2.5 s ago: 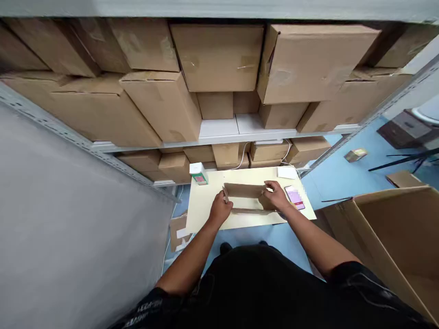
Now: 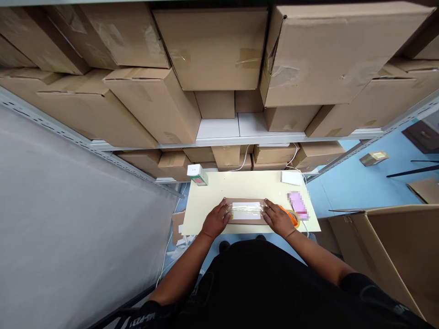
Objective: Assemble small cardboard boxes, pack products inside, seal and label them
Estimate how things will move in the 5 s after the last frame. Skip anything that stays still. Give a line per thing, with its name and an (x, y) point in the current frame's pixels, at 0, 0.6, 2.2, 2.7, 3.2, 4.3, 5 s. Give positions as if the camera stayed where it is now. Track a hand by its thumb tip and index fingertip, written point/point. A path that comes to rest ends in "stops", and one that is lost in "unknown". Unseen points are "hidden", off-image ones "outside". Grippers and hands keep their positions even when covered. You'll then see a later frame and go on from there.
orange and blue tape dispenser: (291, 217) (291, 217) (291, 217) (291, 217) (291, 217) (284, 209) (253, 207)
left hand: (229, 213)/(231, 206) (230, 228)/(222, 206) (232, 218)/(233, 207) (232, 218)/(233, 207) (232, 217)/(233, 207) (232, 217)/(238, 210) (232, 206)/(237, 206)
right hand: (264, 214)/(261, 209) (264, 224)/(264, 205) unknown

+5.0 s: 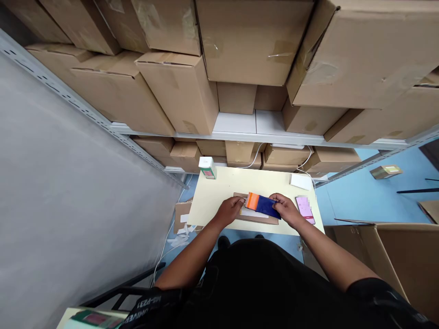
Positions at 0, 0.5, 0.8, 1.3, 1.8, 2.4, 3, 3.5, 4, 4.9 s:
orange and blue tape dispenser: (263, 205) (263, 206) (263, 207) (265, 208) (268, 207) (271, 202) (270, 200) (270, 199) (276, 193) (271, 187)
left hand: (242, 201)/(247, 202) (248, 198)/(251, 201) (252, 201)/(255, 203) (254, 200)/(256, 203) (257, 199)/(258, 199) (260, 196)/(257, 195) (258, 197)/(258, 198) (260, 195)/(260, 197) (256, 190)/(256, 191) (268, 179)/(261, 180)
right hand: (273, 206)/(269, 204) (275, 208)/(270, 205) (276, 209)/(270, 206) (278, 208)/(273, 206) (280, 206)/(275, 206) (280, 200)/(276, 201) (280, 199)/(275, 200) (280, 198)/(276, 199) (283, 185)/(278, 190) (277, 182)/(277, 184)

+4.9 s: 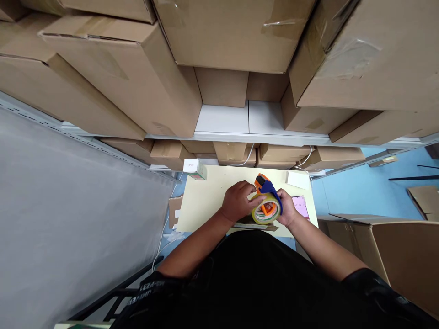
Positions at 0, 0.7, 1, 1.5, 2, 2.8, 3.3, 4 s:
left hand: (262, 195)/(255, 195) (255, 194)/(254, 198) (256, 196)/(255, 197) (250, 198)/(252, 200) (242, 197)/(243, 200) (245, 199)/(245, 202) (242, 194)/(240, 198) (260, 200)/(258, 204)
right hand: (273, 195)/(273, 196) (273, 195)/(274, 196) (273, 196)/(272, 196) (273, 198)/(273, 198) (275, 199)/(275, 199) (275, 202)/(272, 202) (284, 199)/(280, 197) (280, 202)/(277, 202)

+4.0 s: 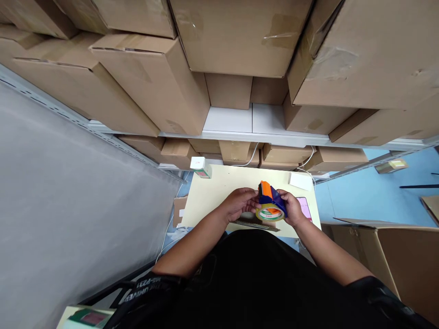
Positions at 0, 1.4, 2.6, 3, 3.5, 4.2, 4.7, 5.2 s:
orange and blue tape dispenser: (270, 202) (269, 204) (266, 199) (264, 201) (264, 203) (281, 203) (278, 205) (282, 207)
left hand: (260, 192)/(259, 197) (252, 201)/(249, 200) (258, 199)/(257, 200) (253, 202)/(252, 202) (251, 204)/(251, 205) (229, 187)/(227, 190) (226, 196)/(225, 199) (233, 196)/(230, 203)
right hand: (280, 197)/(277, 197) (274, 195)/(278, 203) (266, 208)/(262, 187) (261, 212)/(262, 197) (259, 216)/(264, 200) (277, 210)/(280, 199) (277, 214)/(280, 202) (280, 214)/(283, 205)

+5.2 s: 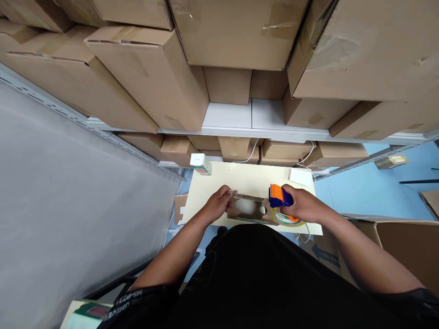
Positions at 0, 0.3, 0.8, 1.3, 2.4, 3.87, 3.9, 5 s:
orange and blue tape dispenser: (282, 201) (276, 206) (273, 203) (259, 206) (253, 200) (249, 196) (249, 196) (254, 201)
left hand: (233, 192)/(230, 198) (239, 200)/(235, 204) (237, 213)/(232, 201) (231, 205)/(231, 199) (217, 196)/(216, 201) (247, 213)/(241, 186) (247, 213)/(241, 186) (251, 218)/(248, 190)
right hand: (280, 208)/(282, 199) (276, 213)/(278, 204) (273, 213)/(276, 203) (262, 214)/(262, 203) (260, 208)/(258, 197) (256, 204)/(254, 193) (256, 204)/(255, 193) (259, 209)/(259, 198)

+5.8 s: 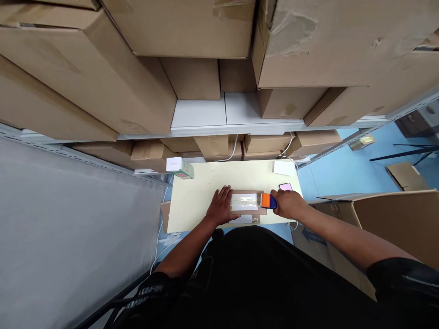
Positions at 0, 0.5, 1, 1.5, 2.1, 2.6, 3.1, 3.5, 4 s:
orange and blue tape dispenser: (269, 201) (278, 202) (276, 203) (270, 201) (272, 214) (271, 196) (269, 195) (267, 194) (269, 191)
right hand: (276, 207)/(274, 198) (287, 206)/(283, 198) (284, 207)/(280, 199) (281, 209)/(272, 197) (276, 224)/(270, 211) (271, 202)/(275, 198) unknown

